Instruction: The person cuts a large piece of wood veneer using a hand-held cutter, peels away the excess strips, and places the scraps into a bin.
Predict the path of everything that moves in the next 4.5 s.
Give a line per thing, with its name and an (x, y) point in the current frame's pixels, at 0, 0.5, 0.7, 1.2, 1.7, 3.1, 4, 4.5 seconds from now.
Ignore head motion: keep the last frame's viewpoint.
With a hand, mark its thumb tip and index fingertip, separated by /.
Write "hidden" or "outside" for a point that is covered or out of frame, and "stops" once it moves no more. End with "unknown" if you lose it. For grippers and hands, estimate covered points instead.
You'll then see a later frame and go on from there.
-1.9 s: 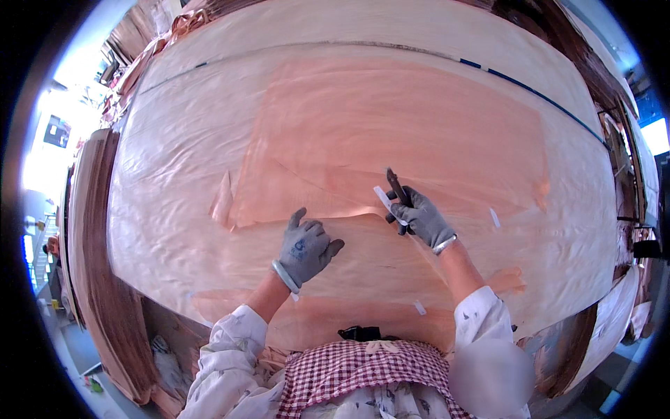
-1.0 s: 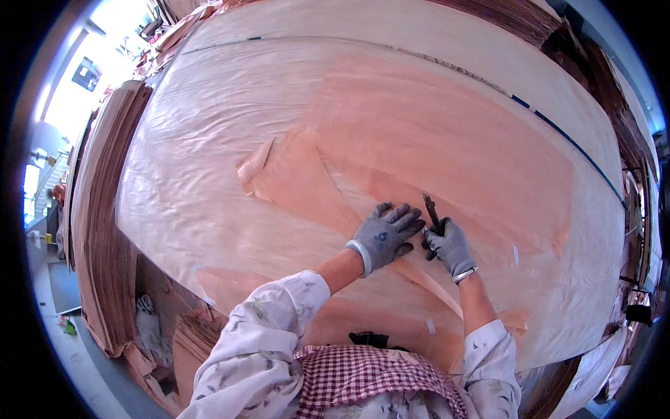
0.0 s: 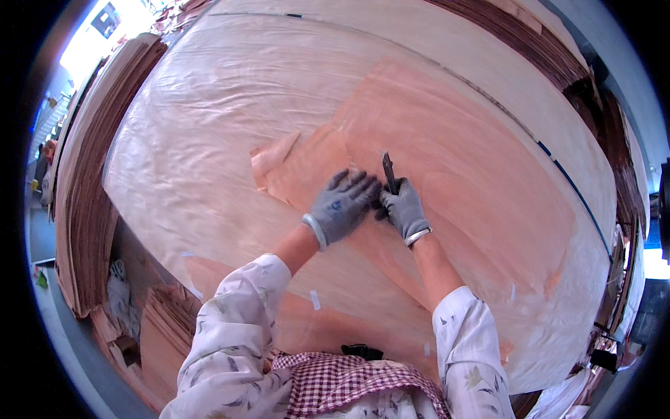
black hand-held cutter: (389, 174) (416, 166) (385, 147) (368, 141) (515, 208) (536, 306) (638, 251) hidden
large pink veneer sheet: (461, 168) (461, 168) (461, 168) (461, 168) (461, 168) (461, 168) (495, 166) (465, 153)
white tape strip: (402, 218) (379, 196) stops
left hand: (365, 207)/(375, 184) (382, 195)/(382, 169) (353, 158)/(336, 128) (336, 159)/(328, 126) (449, 242)/(465, 220) (513, 292)/(526, 276) (443, 226)/(448, 206) (431, 144)/(428, 135)
right hand: (379, 187)/(385, 187) (422, 180)/(423, 182) (399, 155)/(404, 158) (387, 147)/(384, 147) (522, 221)/(523, 219) (535, 316)/(536, 317) (625, 253)/(623, 247) (527, 393)/(528, 384)

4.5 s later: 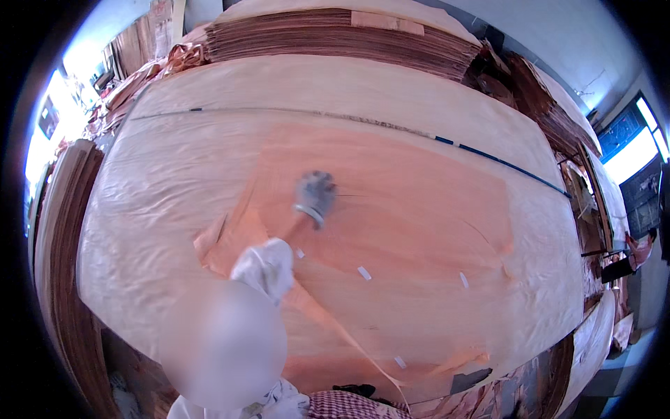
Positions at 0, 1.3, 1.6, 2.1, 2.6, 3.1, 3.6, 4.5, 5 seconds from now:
black hand-held cutter: hidden (430, 370) (339, 379) (320, 313) (516, 305) (367, 226) (322, 177) (299, 192) (282, 190)
large pink veneer sheet: (382, 178) (295, 196) (292, 202) (310, 204) (198, 234) (191, 219) stops
ragged veneer offcut with a thin tail: (236, 246) (308, 380) (319, 389) (272, 356) (463, 314) (316, 259) (285, 203) (268, 200) (261, 199)
left hand: (332, 187)/(327, 180) (260, 375)/(258, 369) (263, 386)/(264, 378) (183, 284)/(183, 274) (102, 307)/(102, 303) (278, 259)/(283, 245) (264, 202)/(258, 198) (263, 191)/(265, 186) (260, 191)/(260, 182)
right hand: (532, 353)/(529, 346) (417, 392)/(415, 363) (338, 386)/(332, 371) (319, 330)/(323, 317) (500, 314)/(503, 307) (368, 238)/(369, 228) (323, 192)/(330, 183) (309, 196)/(314, 195) (295, 194)/(299, 193)

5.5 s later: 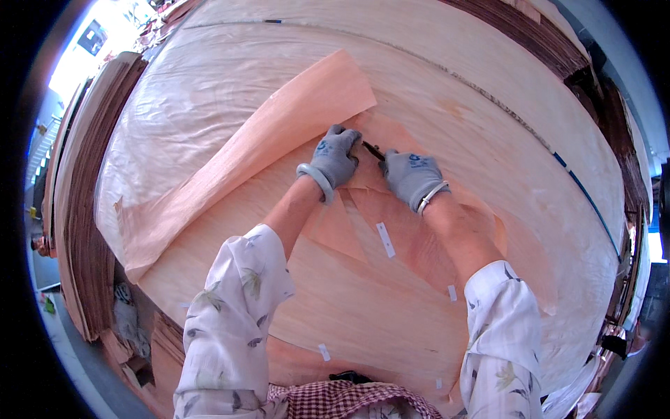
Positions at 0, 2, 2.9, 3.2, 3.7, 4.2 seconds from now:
black hand-held cutter: (375, 153) (449, 177) (502, 214) (433, 289) (470, 163) (448, 168)
ragged veneer offcut with a thin tail: (368, 176) (368, 176) (368, 176) (395, 202) (417, 168) (425, 167)
left hand: (351, 157)/(357, 137) (381, 161)/(360, 135) (382, 161)/(355, 126) (383, 162)/(347, 117) stops
right hand: (388, 165)/(394, 164) (462, 193)/(466, 188) (500, 226)/(503, 202) (424, 309)/(414, 276) (449, 177)/(447, 179) (437, 181)/(431, 182)

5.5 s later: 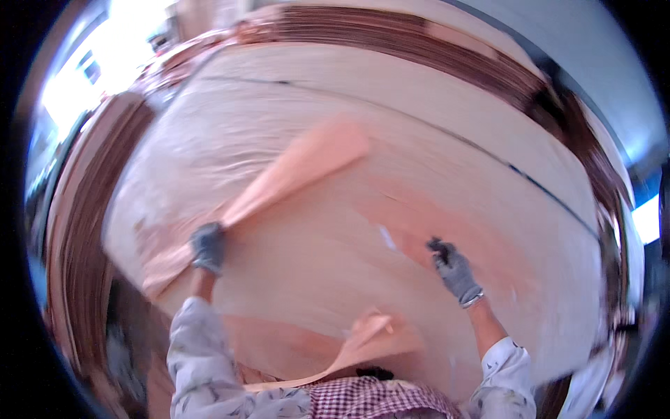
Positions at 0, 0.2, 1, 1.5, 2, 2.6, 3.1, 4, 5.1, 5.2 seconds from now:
black hand-held cutter: (441, 251) (415, 345) outside (479, 374) (488, 372) (553, 401) (560, 403) (555, 404) (528, 380) (528, 377)
large pink veneer sheet: (256, 197) (266, 173) (418, 368) (430, 336) (457, 372) (481, 415) (503, 409) (498, 410) (495, 365) (496, 363)
left hand: (216, 236)/(212, 225) (193, 212)/(192, 202) (413, 415)/(424, 406) (400, 409)/(409, 396) (351, 404)/(351, 411) outside (431, 418)/(438, 414) outside/(451, 418) (453, 395)/(448, 388) (449, 388)/(446, 382)
right hand: (435, 257)/(432, 244) (410, 354)/(405, 340) outside (477, 379)/(476, 367) (500, 372)/(499, 369) (550, 405)/(550, 402) (557, 411)/(555, 406) (551, 411)/(550, 407) (522, 392)/(532, 374) (523, 387)/(532, 370)

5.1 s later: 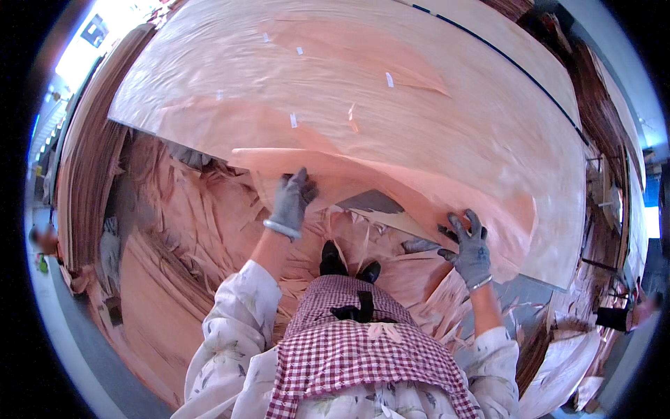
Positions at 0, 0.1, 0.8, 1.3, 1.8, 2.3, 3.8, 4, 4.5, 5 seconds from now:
black hand-held cutter: (450, 233) (452, 231) (520, 238) (456, 244) (466, 249) (472, 247) (413, 230) (413, 230) (466, 213) (394, 195)
large pink veneer sheet: (393, 186) (395, 186) (377, 134) (365, 169) (370, 169) (358, 158) (333, 159) (334, 159) (341, 157) (341, 157)
left hand: (301, 172)/(302, 170) (293, 156)/(296, 155) (262, 87)/(257, 81) (253, 157)/(248, 153) (259, 170)/(256, 163) (283, 176)/(271, 168) (254, 164)/(248, 153) (255, 163)/(249, 153) (278, 198)/(270, 181) (301, 190)/(276, 171)
right hand: (444, 256)/(452, 219) (448, 251)/(455, 218) (522, 247)/(522, 233) (462, 254)/(462, 241) (469, 258)/(475, 248) (473, 253)/(473, 245) (419, 239)/(421, 227) (418, 239)/(421, 228) (468, 225)/(470, 217) (403, 205)/(406, 205)

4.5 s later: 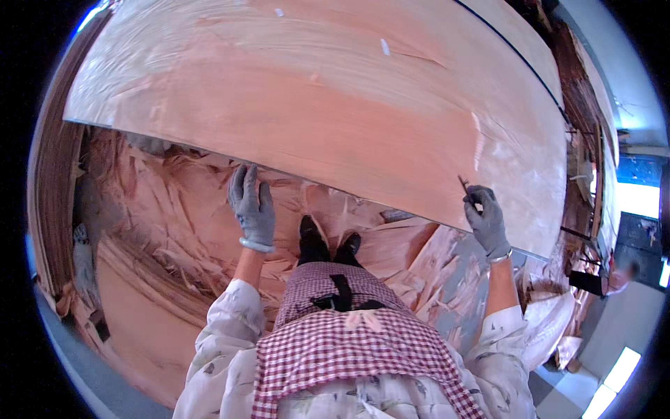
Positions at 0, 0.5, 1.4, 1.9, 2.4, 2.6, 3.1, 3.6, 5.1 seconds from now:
black hand-held cutter: (469, 193) (398, 176) (328, 142) (415, 158) (424, 178) (446, 217) (467, 229) (490, 232) (497, 265)
left hand: (263, 185)/(253, 167) (289, 174)/(259, 154) (321, 176)/(304, 150) (357, 186)/(353, 162) (402, 191)/(399, 158) stops
right hand: (471, 205)/(472, 196) (410, 187)/(410, 186) (348, 144)/(348, 139) (423, 168)/(428, 162) (438, 193)/(440, 190) (456, 231)/(457, 227) (465, 238)/(466, 227) (485, 239)/(490, 237) (492, 274)/(496, 263)

